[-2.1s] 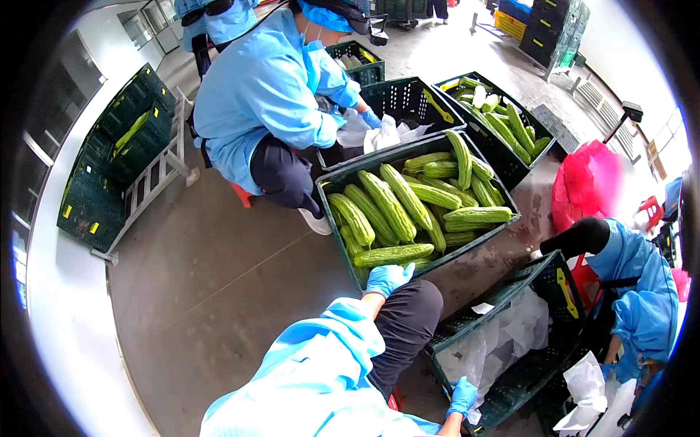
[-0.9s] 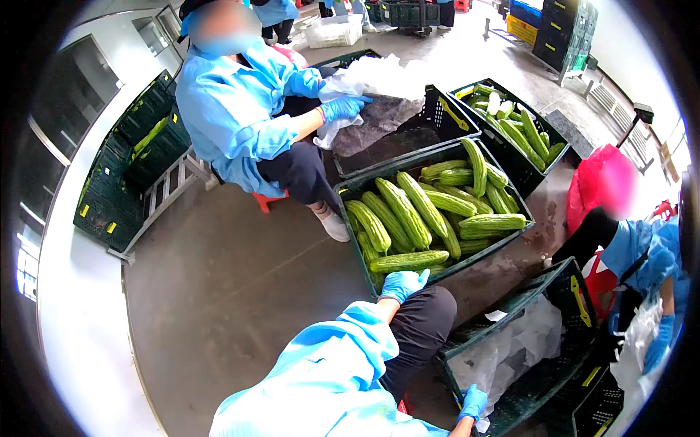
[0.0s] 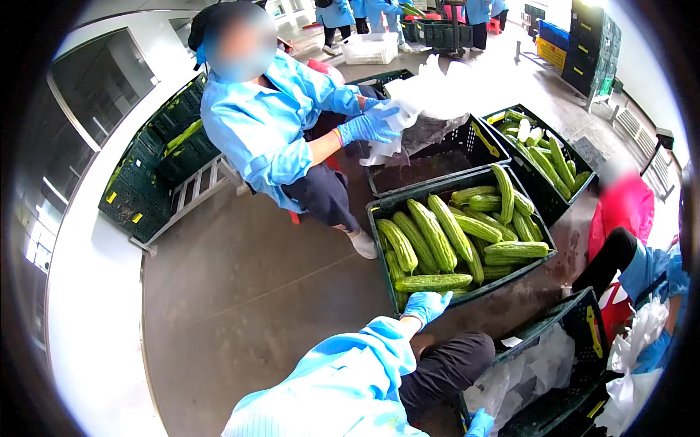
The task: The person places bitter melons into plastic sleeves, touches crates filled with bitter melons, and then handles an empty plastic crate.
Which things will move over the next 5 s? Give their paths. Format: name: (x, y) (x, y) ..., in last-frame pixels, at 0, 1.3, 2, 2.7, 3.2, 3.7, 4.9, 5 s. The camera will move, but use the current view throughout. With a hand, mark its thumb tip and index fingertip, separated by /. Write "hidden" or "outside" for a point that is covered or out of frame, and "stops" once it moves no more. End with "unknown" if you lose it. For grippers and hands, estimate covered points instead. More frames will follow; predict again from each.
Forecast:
left hand: (450, 293)/(435, 305) (451, 295)/(435, 305) (450, 294)/(435, 306) (451, 294)/(435, 306) (452, 292)/(438, 303) (454, 295)/(449, 287) (487, 295)/(485, 283) (488, 296)/(485, 284)
right hand: (483, 412)/(478, 416) (480, 411)/(479, 413) (483, 407)/(481, 417) (486, 406)/(481, 415) (491, 402)/(477, 412) (489, 412)/(495, 409) (510, 377)/(513, 367) (521, 372)/(531, 356)

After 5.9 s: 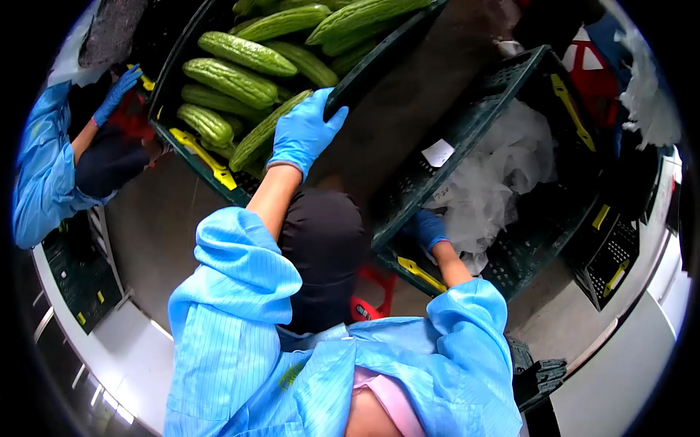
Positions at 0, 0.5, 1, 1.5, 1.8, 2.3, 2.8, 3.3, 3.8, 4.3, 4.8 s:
bunch of white translucent liner sheets: (490, 180) (492, 177) (497, 173) (498, 174) (497, 174) (494, 176) (498, 169) (491, 210) (485, 194) (487, 188) (490, 194)
right hand: (404, 226)/(409, 212) (466, 204)/(463, 198) (441, 206)/(443, 196) (448, 221)/(446, 214) (440, 225)/(439, 215) (444, 237)/(444, 239) (501, 202)/(501, 199) (455, 293)/(454, 288) (542, 190)/(542, 188) (534, 169)/(538, 162) (430, 258)/(421, 246)

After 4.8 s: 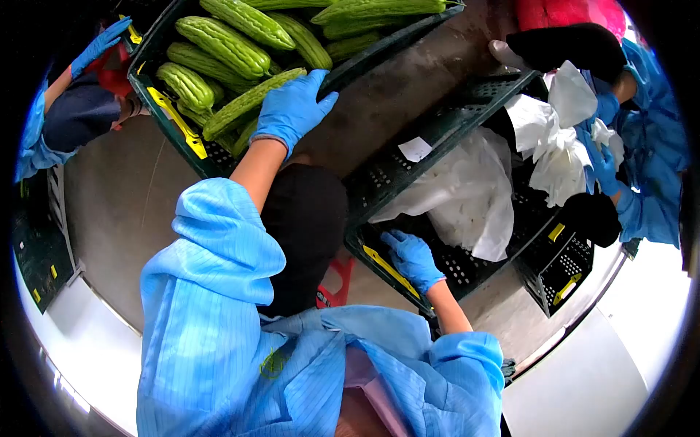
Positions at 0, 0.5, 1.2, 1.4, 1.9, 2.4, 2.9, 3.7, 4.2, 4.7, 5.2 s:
bunch of white translucent liner sheets: (459, 194) (467, 191) (464, 197) (444, 206) (467, 194) (465, 191) (431, 226) (440, 221) (500, 300) (494, 324) (531, 300)
left hand: (336, 95)/(319, 71) (334, 94)/(321, 71) (333, 94)/(320, 70) (333, 94)/(319, 72) (334, 95)/(320, 71) (335, 97)/(323, 72) (333, 95)/(323, 71) (333, 96)/(321, 72) (349, 90)/(322, 44) (441, 369)/(465, 333) (464, 335)/(481, 304)
right hand: (395, 250)/(386, 237) (465, 164)/(491, 133) (442, 178)/(450, 172) (420, 204)/(425, 200) (458, 163)/(472, 144) (458, 167)/(468, 159) (402, 220)/(412, 212) (440, 229)/(448, 218) (484, 327)/(489, 317) (457, 334)/(468, 327) (469, 326)/(493, 315)

